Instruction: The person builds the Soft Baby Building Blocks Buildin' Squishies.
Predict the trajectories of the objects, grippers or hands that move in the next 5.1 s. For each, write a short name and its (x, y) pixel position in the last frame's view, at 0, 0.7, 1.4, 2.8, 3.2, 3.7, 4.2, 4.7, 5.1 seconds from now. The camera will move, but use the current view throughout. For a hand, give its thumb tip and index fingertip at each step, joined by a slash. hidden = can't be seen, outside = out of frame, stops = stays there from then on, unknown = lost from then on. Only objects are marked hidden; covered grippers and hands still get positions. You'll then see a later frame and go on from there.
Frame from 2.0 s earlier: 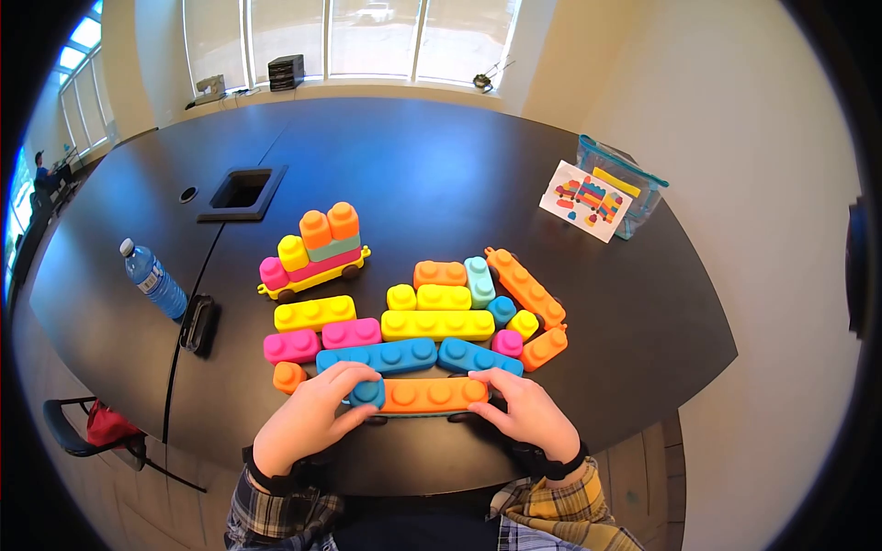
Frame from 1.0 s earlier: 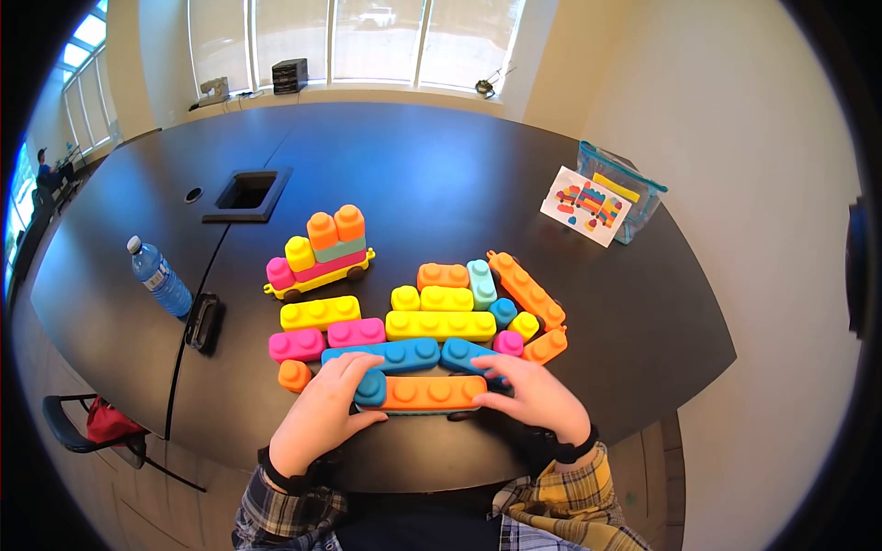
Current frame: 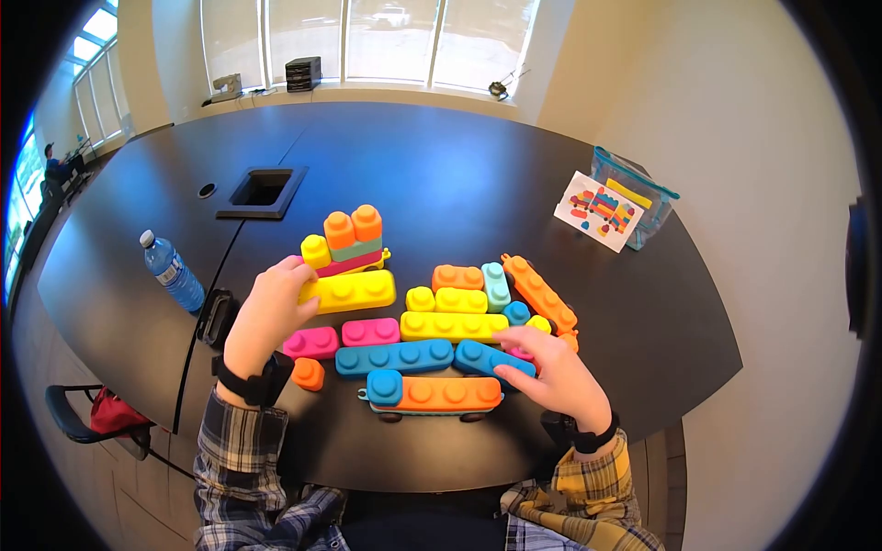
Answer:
teal wagon base with long orange block: (434, 395) (434, 403) (436, 412) (430, 410) (429, 412) (426, 412) (423, 413) (424, 414) (423, 423)
yellow three-stud block: (349, 292) (462, 375) (450, 392) (448, 388) (445, 390) (445, 390) (446, 390) (446, 391) (444, 402)
pink two-stud block: (310, 342) (310, 342) (310, 342) (307, 343) (375, 365) (391, 383) stops
pink two-stud block: (371, 332) (371, 332) (371, 332) (371, 332) (371, 332) (371, 332) (371, 332) (368, 311) (434, 359)
left hand: (314, 297)/(311, 283) (389, 402)/(384, 358) (389, 402)/(382, 370) (305, 351)/(303, 324) (365, 381)/(376, 342) (390, 406)/(397, 369) (346, 334)/(347, 303) (351, 320)/(350, 299) (408, 369)/(415, 329)
right hand: (495, 369)/(495, 334) (484, 396)/(483, 351) (466, 399)/(459, 368) (477, 396)/(480, 364) (474, 397)/(477, 365) (471, 400)/(475, 366) (473, 398)/(475, 366) (473, 400)/(475, 363) (454, 386)/(458, 332)

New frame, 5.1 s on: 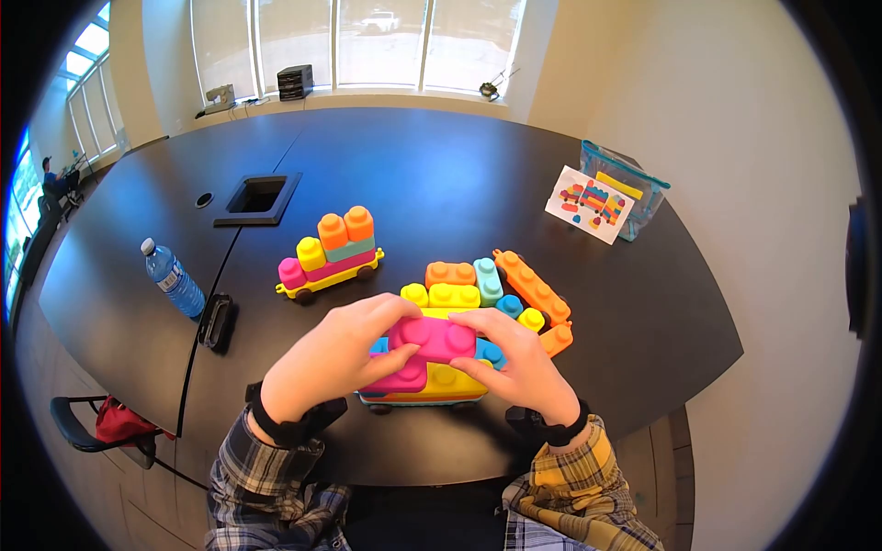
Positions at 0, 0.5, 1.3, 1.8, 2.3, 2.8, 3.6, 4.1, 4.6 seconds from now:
yellow three-stud block: (444, 380) (443, 392) (440, 396) (440, 397) (441, 397) (440, 397) (435, 400) (432, 395) (429, 391)
pink two-stud block: (433, 339) (465, 365) (462, 373) (462, 373) (462, 372) (462, 372) (457, 374) (455, 370) (452, 380)
blue four-stud block: (389, 345) (389, 345) (389, 345) (389, 345) (389, 345) (389, 345) (388, 347) (423, 311) (411, 351)
blue three-stud block: (489, 353) (489, 353) (489, 353) (489, 353) (470, 346) (472, 342) (492, 376) stops
left hand: (408, 349)/(414, 310) (386, 385)/(378, 347) (385, 384)/(379, 350) (385, 384)/(378, 348) (385, 386)/(377, 349) (384, 386)/(375, 351) (377, 387)/(369, 351) (377, 381)/(369, 344) (370, 379)/(347, 311)
right hand: (453, 365)/(453, 312) (484, 378)/(482, 343) (465, 382)/(465, 352) (493, 346)/(492, 326) (469, 349)/(463, 334) (465, 344)/(467, 326) (448, 348)/(433, 335) (481, 311)/(476, 293) (488, 349)/(479, 320)

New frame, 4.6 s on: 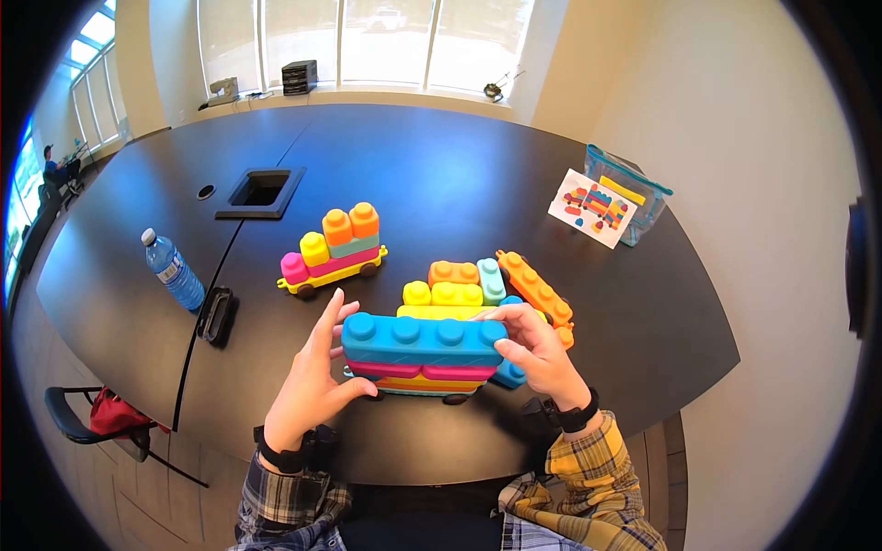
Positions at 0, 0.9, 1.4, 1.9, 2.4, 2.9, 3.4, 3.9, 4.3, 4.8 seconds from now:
teal wagon base with long orange block: (420, 391) (415, 395) (413, 399) (412, 401) (415, 401) (418, 370) (446, 228) (437, 246) (434, 260) (431, 263)
blue single-stud block: hidden hidden hidden hidden hidden hidden (409, 208) (404, 227) (400, 245) (396, 248)
yellow three-stud block: (436, 383) (430, 387) (429, 390) (428, 392) (431, 393) (430, 362) (459, 217) (450, 233) (446, 248) (444, 252)
pink two-stud block: (384, 369) (383, 376) (383, 380) (385, 385) (386, 385) (373, 346) (427, 198) (418, 215) (416, 233) (411, 236)
pink two-stud block: (459, 372) (455, 376) (454, 379) (453, 383) (452, 385) (465, 359) (491, 209) (471, 223) (471, 237) (468, 242)
blue four-stud block: (423, 340) (423, 350) (422, 356) (422, 359) (426, 359) (429, 321) (464, 179) (447, 197) (445, 212) (443, 216)
orange single-stud block: hidden hidden (308, 373) (355, 345) (354, 347) (337, 292) (417, 152) (407, 175) (405, 192) (400, 195)
left hand: (377, 370)/(356, 301) (327, 350)/(326, 291) (312, 386)/(316, 347) (364, 365)/(378, 308) (375, 388)/(361, 310) (357, 351)/(357, 312) (346, 249)/(333, 193) (332, 250)/(331, 215) (331, 258)/(329, 222) (333, 266)/(332, 227)
right hand: (495, 342)/(486, 314) (477, 363)/(474, 327) (477, 367)/(476, 329) (475, 371)/(476, 332) (467, 381)/(473, 331) (471, 365)/(480, 311) (488, 228)/(492, 195) (472, 240)/(474, 212) (472, 256)/(471, 233) (468, 261)/(467, 238)

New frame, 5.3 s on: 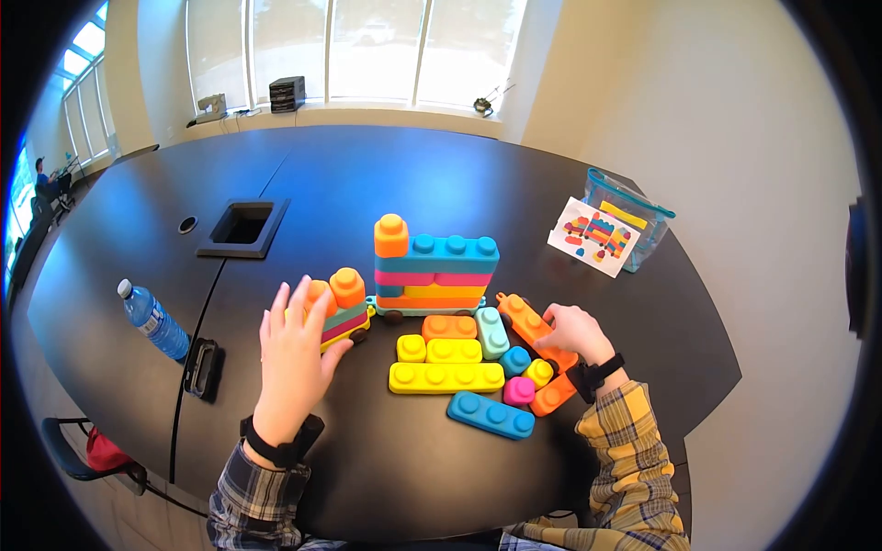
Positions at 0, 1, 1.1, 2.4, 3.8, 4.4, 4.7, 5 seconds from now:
blue three-stud block: (491, 415) (491, 415) (491, 415) (463, 415) (427, 433) stops
orange wheeled wagon base: (533, 328) (404, 443) (404, 442) (431, 437) (445, 446) stops
yellow single-stud block: (540, 372) (540, 372) (540, 372) (540, 372) (540, 372) (540, 372) (554, 360) (493, 426)
left hand: (337, 342)/(325, 287) (392, 472)/(388, 426) (391, 470)/(388, 426) (407, 461)/(401, 411) (395, 444)/(394, 418) stops
right hand: (533, 343)/(544, 315) (439, 462)/(430, 427) (439, 461)/(431, 427) (503, 417)/(514, 400) (493, 435)/(495, 421) (542, 374)/(553, 359) (551, 369)/(560, 351) (500, 432)/(498, 407)

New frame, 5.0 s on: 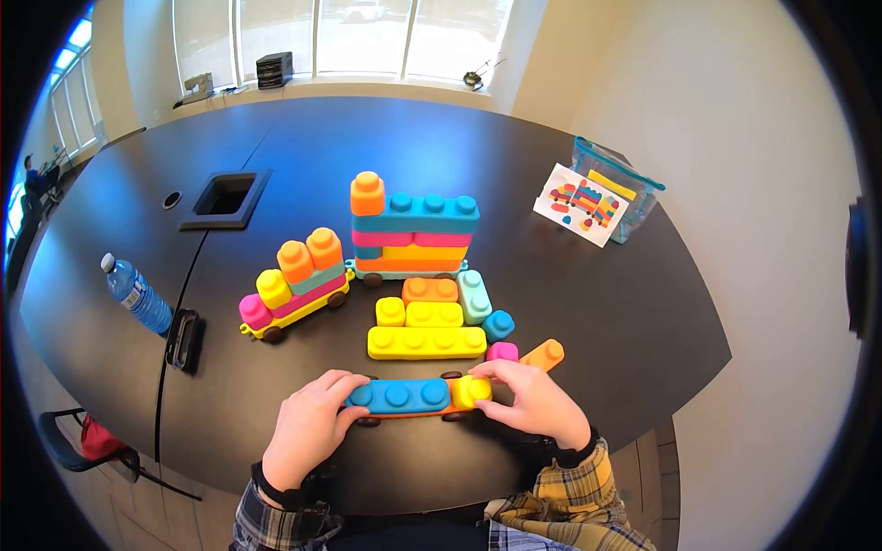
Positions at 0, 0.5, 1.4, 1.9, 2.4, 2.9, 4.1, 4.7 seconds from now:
blue three-stud block: (397, 397) (400, 395) (399, 398) (398, 398) (398, 416) hidden (430, 398) (416, 414)
orange wheeled wagon base: (417, 414) (412, 414) (418, 414) (413, 415) (401, 420) (391, 418) (417, 417) (417, 419)
orange two-stud block: (543, 357) (543, 357) (543, 357) (546, 361) (392, 392) (380, 395) stops
orange two-stud block: (430, 291) (430, 291) (430, 291) (430, 291) (430, 291) (430, 291) (445, 288) (459, 388)
right hand: (478, 397)/(477, 371) (464, 401)/(465, 375) (502, 376)/(508, 352) (563, 352)/(563, 336) (413, 395)/(418, 367) (395, 402)/(401, 375) (467, 296)/(474, 278) (475, 388)/(476, 364)

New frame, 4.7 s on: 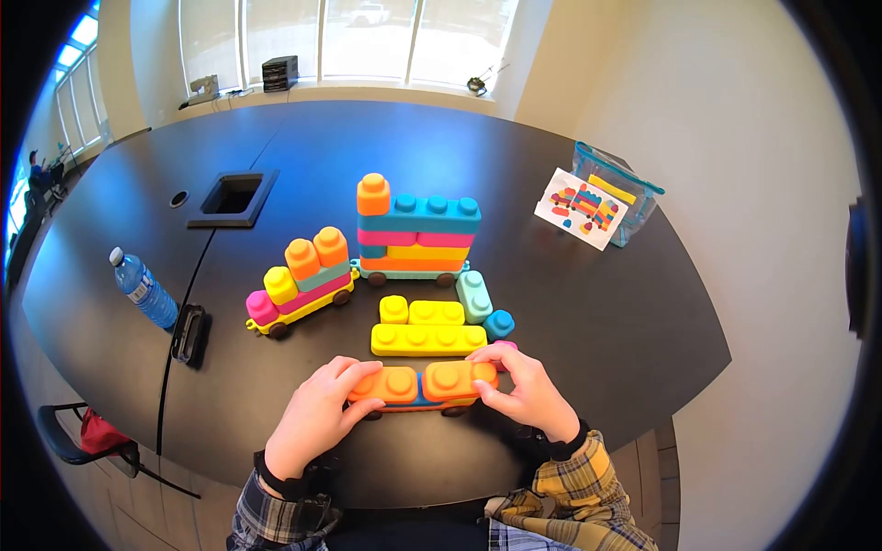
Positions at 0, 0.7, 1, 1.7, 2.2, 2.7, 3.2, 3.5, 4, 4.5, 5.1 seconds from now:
orange wheeled wagon base: (418, 409) (417, 408) (418, 409) (419, 410) (422, 409) (417, 410) (396, 413) (396, 414) (397, 415) stops
orange two-stud block: (383, 386) (385, 384) (384, 385) (388, 386) (389, 386) (386, 387) (384, 405) (386, 405) hidden hidden hidden
orange two-stud block: (459, 380) (454, 382) (454, 383) (457, 384) (460, 384) (459, 384) (439, 382) (438, 385) (428, 390) (448, 388) (443, 388)
yellow two-stud block: (437, 313) (437, 313) (437, 313) (437, 313) (438, 314) (433, 314) (386, 380) (386, 381) (380, 384) (373, 385) (370, 386)
yellow single-stud block: (393, 309) (393, 309) (393, 309) (393, 309) (393, 309) (393, 309) (393, 309) (393, 309) (393, 309) (393, 309) (430, 319)
left hand: (381, 400)/(375, 364) (381, 402)/(376, 365) (381, 402)/(377, 365) (385, 401)/(379, 366) (387, 405)/(378, 366) (374, 398)/(358, 343) (360, 387)/(364, 352) (363, 391)/(364, 360) (372, 395)/(368, 360) (367, 397)/(361, 365) (367, 396)/(357, 365)
right hand: (474, 380)/(475, 357) (454, 388)/(444, 358) (453, 390)/(444, 360) (468, 390)/(467, 361) (461, 318)/(462, 301) (452, 316)/(459, 292) (407, 389)/(404, 357) (406, 393)/(407, 360) (399, 394)/(399, 362) (411, 312)/(407, 289) (439, 323)/(440, 292)

